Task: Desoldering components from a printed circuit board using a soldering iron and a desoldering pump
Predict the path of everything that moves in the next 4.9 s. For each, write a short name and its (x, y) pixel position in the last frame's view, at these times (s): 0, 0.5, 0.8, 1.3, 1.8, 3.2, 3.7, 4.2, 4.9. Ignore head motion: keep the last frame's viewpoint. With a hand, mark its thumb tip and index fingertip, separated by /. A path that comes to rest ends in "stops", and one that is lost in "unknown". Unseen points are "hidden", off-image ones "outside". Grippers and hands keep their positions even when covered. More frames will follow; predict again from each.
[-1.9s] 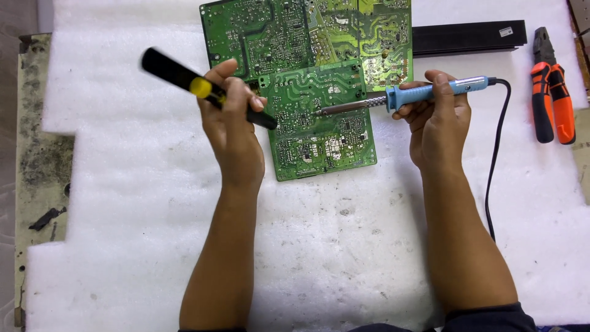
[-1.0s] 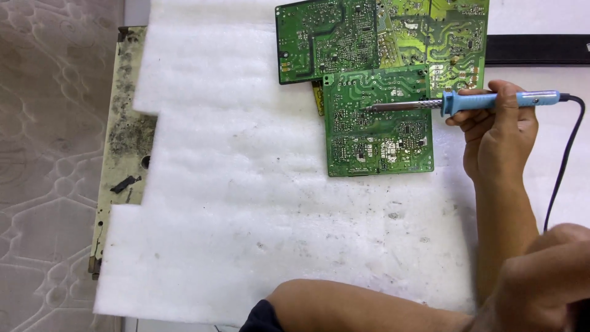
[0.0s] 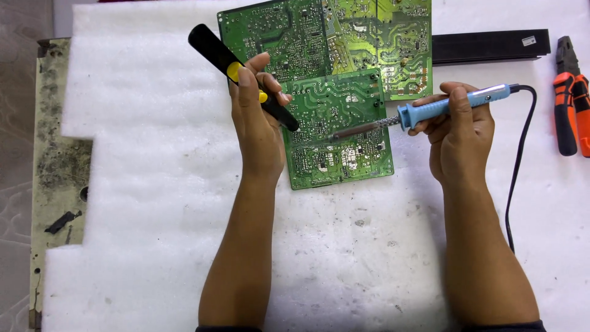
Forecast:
black and yellow desoldering pump: (244, 79) (253, 80) (262, 80) (271, 82) (271, 82) (271, 81) (272, 80) (276, 82) (278, 83)
blue soldering iron: (419, 113) (419, 116) (420, 119) (417, 123) (424, 116) (421, 127) (428, 120) (422, 120) (419, 122)
left hand: (243, 77)/(268, 61) (251, 78)/(281, 65) (269, 80)/(292, 69) (282, 84)/(298, 70) (283, 85)/(299, 71) (278, 87)/(299, 72) (275, 86)/(300, 73) (270, 88)/(305, 79) (267, 92)/(308, 91)

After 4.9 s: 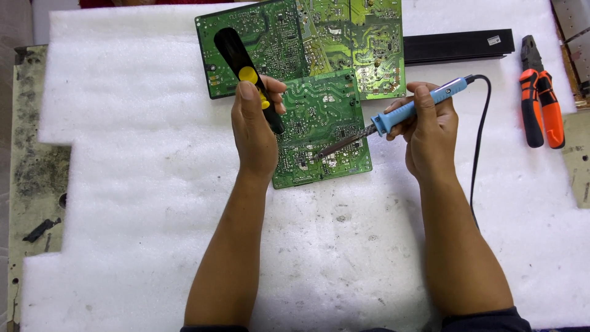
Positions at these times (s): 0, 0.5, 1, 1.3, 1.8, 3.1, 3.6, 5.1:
black and yellow desoldering pump: (252, 82) (250, 82) (251, 81) (250, 81) (251, 80) (253, 81) (256, 80) (235, 76)
blue soldering iron: (394, 118) (399, 114) (396, 116) (396, 120) (397, 116) (402, 118) (386, 116) (374, 121)
left hand: (240, 90)/(283, 89) (239, 87)/(282, 93) (240, 87)/(282, 93) (241, 87)/(282, 93) (242, 87)/(283, 93) (245, 87)/(285, 93) (246, 88)/(285, 94) (222, 79)/(272, 87)
right hand: (422, 87)/(412, 85) (430, 87)/(419, 84) (429, 87)/(418, 84) (425, 87)/(415, 85) (430, 85)/(419, 84) (436, 86)/(425, 83) (421, 90)/(410, 88) (406, 94)/(396, 93)

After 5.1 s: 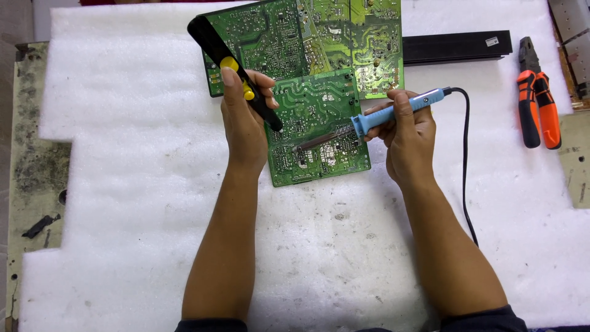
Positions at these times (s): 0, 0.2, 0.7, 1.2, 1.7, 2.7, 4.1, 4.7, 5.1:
black and yellow desoldering pump: (236, 74) (241, 76) (244, 74) (245, 74) (244, 73) (233, 72) (263, 76) (257, 74) (222, 69)
blue soldering iron: (372, 121) (387, 117) (369, 117) (363, 125) (400, 118) (361, 124) (399, 110) (371, 122) (406, 109)
left hand: (223, 76)/(272, 85) (232, 77)/(275, 88) (236, 76)/(277, 86) (238, 76)/(278, 87) (238, 76)/(278, 87) (212, 72)/(269, 74) (280, 79)/(293, 88) (274, 76)/(290, 85) (228, 68)/(259, 65)
right hand: (404, 95)/(395, 93) (419, 91)/(409, 89) (401, 94)/(391, 94) (391, 100)/(382, 99) (436, 91)/(427, 86) (395, 103)/(384, 99) (438, 87)/(425, 83) (411, 100)/(399, 94) (449, 90)/(436, 85)

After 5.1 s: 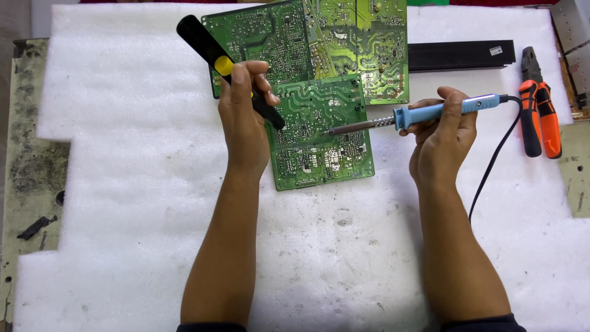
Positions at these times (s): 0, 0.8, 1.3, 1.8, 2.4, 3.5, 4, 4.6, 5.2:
black and yellow desoldering pump: (230, 73) (255, 65) (229, 75) (230, 90) (247, 91) stops
blue soldering iron: (412, 116) (430, 110) (385, 114) (387, 110) (393, 107) (351, 112) (361, 108) (408, 104) (421, 104)
left hand: (238, 72)/(267, 69) (266, 73)/(269, 46) (207, 80)/(265, 74) (210, 76)/(262, 104) (244, 79)/(281, 105) (251, 81)/(285, 107) stops
right hand: (457, 98)/(443, 92) (477, 91)/(461, 89) (430, 101)/(418, 96) (428, 102)/(420, 96) (435, 101)/(429, 94) (383, 117)/(379, 107) (393, 115)/(391, 103) (448, 99)/(444, 91) (461, 97)/(455, 89)

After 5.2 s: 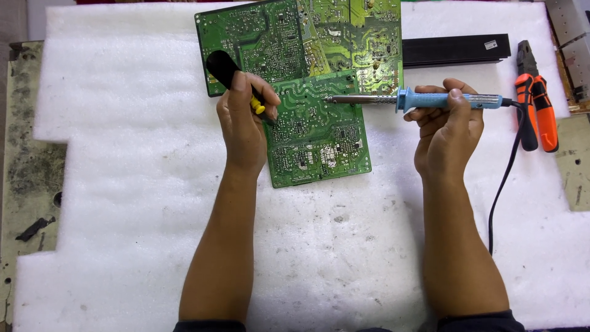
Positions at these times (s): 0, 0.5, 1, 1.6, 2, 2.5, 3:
black and yellow desoldering pump: (242, 89) (242, 90) (260, 95) (266, 98) (266, 98) (265, 97) (256, 95)
left hand: (240, 78)/(276, 103) (232, 84)/(275, 99) (256, 86)/(293, 106) (265, 87)/(298, 111) (264, 87)/(298, 111) (263, 87)/(298, 110) (251, 84)/(292, 108)

